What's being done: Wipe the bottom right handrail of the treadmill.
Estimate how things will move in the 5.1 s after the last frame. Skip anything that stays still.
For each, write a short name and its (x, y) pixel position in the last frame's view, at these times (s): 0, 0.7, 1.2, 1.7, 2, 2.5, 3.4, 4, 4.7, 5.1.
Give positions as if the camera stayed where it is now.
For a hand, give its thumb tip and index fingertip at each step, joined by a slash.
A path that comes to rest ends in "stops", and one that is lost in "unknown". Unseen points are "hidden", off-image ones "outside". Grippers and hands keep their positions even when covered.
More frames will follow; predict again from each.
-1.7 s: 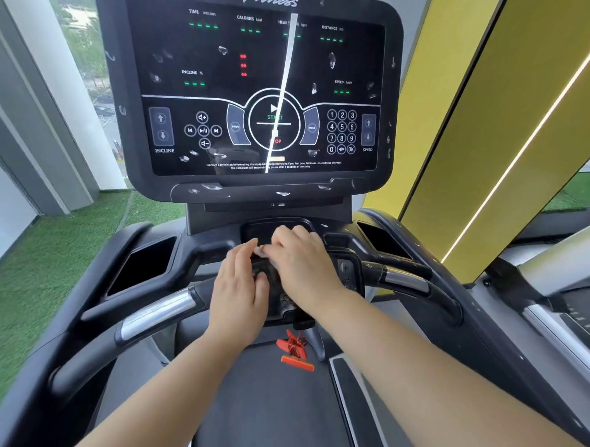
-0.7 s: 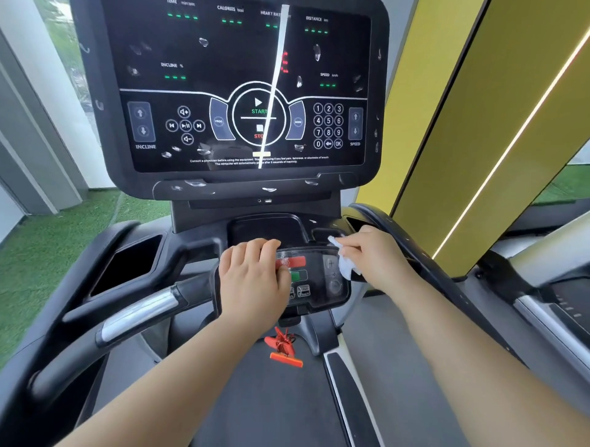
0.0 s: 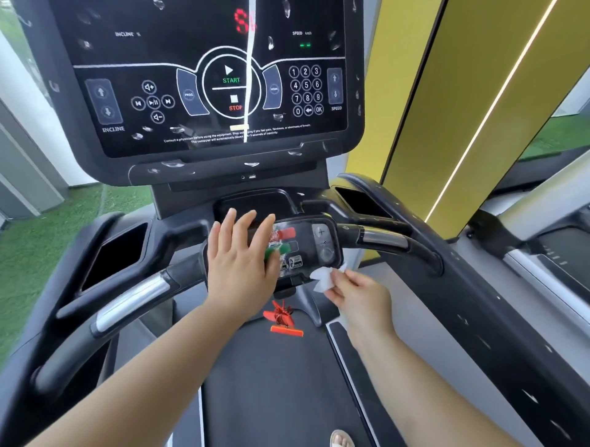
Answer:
white wet wipe: (323, 278) (310, 277) (364, 262) (339, 227) (339, 228) (349, 231) (351, 225) (342, 233) (355, 242) (353, 242)
left hand: (272, 248)/(265, 219) (262, 255)/(259, 228) (307, 240)/(300, 222) (329, 216)/(326, 224) (327, 215)/(324, 224) (324, 215)/(324, 222) stops
right hand: (333, 271)/(334, 269) (307, 276)/(306, 276) (362, 256)/(356, 247) (351, 229)/(344, 230) (343, 229)/(340, 233) (366, 235)/(350, 231) (351, 214)/(339, 223) (353, 234)/(342, 233) (360, 238)/(354, 236) (357, 234)/(350, 237)

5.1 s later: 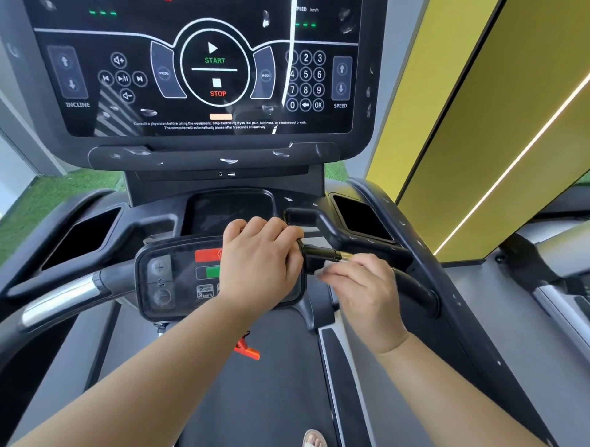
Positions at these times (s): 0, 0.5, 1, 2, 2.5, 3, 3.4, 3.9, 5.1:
white wet wipe: (323, 272) (314, 262) (316, 276) (314, 240) (348, 253) (366, 260) (345, 271) (361, 269) (354, 258)
left hand: (288, 237)/(290, 240) (288, 238)/(290, 240) (288, 238)/(290, 240) (304, 238)/(294, 253) (329, 245)/(321, 263) (325, 253)/(320, 261) (322, 256)/(318, 262) (321, 259)/(316, 262) (342, 264)/(345, 252)
right hand: (328, 263)/(321, 264) (319, 256)/(322, 262) (322, 268)/(327, 282) (316, 239)/(312, 240) (350, 248)/(342, 245) (371, 262)/(368, 262) (354, 273)/(347, 275) (370, 265)/(371, 250) (351, 242)/(342, 248)

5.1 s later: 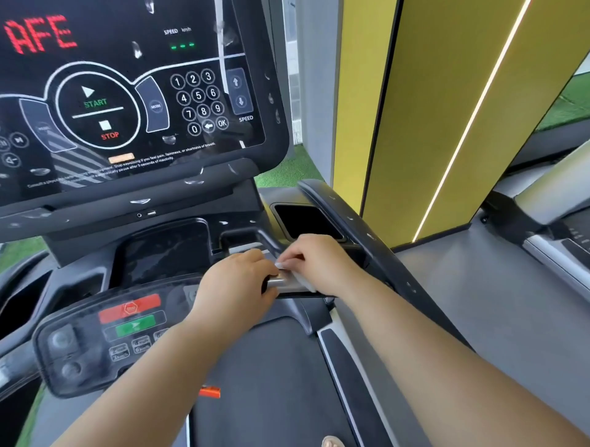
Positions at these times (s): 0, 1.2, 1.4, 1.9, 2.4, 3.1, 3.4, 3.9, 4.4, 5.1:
white wet wipe: (290, 272) (383, 295) (334, 269) (353, 273) (377, 284) (373, 303) (377, 298) (373, 292) (367, 302) (379, 304)
left hand: (275, 283)/(277, 268) (324, 292)/(320, 278) (317, 296)/(315, 282) (320, 295)/(314, 282) (316, 291)/(313, 282) (313, 294)/(314, 281) (326, 286)/(332, 264) (290, 269)/(295, 256) stops
right hand: (283, 256)/(278, 263) (384, 281)/(376, 277) (345, 257)/(334, 259) (364, 274)/(354, 267) (387, 285)/(382, 277) (382, 307)/(383, 296) (380, 303)/(379, 297) (377, 303)/(374, 292) (375, 297)/(373, 298) (380, 310)/(385, 302)

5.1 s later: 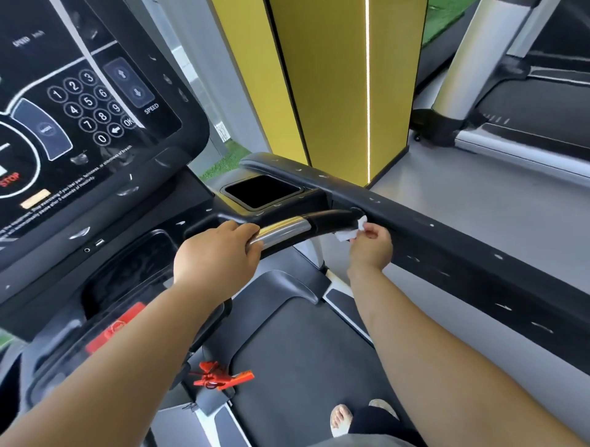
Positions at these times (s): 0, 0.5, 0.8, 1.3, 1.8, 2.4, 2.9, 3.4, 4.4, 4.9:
white wet wipe: (355, 229) (361, 229) (327, 234) (269, 255) (228, 271) (231, 246) (214, 230) (250, 227) (303, 212) (315, 216)
left hand: (259, 229)/(260, 214) (260, 228)/(257, 216) (251, 229)/(255, 223) (189, 241)/(189, 257) (191, 240)/(186, 263) (188, 243)/(176, 276) (177, 246)/(184, 278) (176, 236)/(190, 266) (261, 214)/(257, 224) (287, 205)/(291, 227)
right hand: (358, 233)/(359, 224) (365, 238)/(367, 227) (327, 241)/(328, 234) (277, 255)/(273, 253) (234, 273)/(224, 274) (244, 231)/(225, 230) (214, 231)/(208, 229) (243, 230)/(240, 236) (300, 217)/(298, 216) (313, 213)/(308, 220)

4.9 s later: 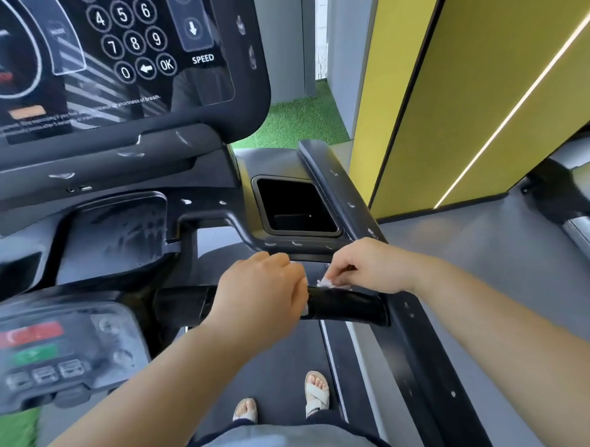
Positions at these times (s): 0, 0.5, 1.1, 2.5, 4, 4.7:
white wet wipe: (329, 283) (340, 282) (383, 316) (381, 340) (223, 331) (167, 315)
left hand: (295, 275)/(286, 298) (299, 275)/(288, 296) (298, 279)/(289, 296) (288, 300)/(295, 285) (98, 338)/(119, 277) (93, 341)/(118, 283)
right hand: (329, 280)/(319, 281) (373, 273)/(361, 290) (380, 304)/(397, 317) (381, 345)/(379, 335) (217, 322)/(215, 330) (165, 318)/(165, 318)

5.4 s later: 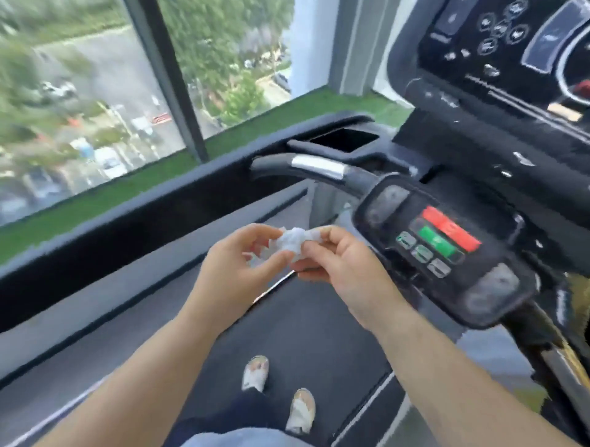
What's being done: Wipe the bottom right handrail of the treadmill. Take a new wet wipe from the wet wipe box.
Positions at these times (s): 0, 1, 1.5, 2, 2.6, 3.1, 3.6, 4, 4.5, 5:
white wet wipe: (293, 242) outside hidden hidden outside outside outside hidden hidden hidden
left hand: (295, 250)/(289, 239) outside unknown
right hand: (302, 243)/(298, 241) outside unknown

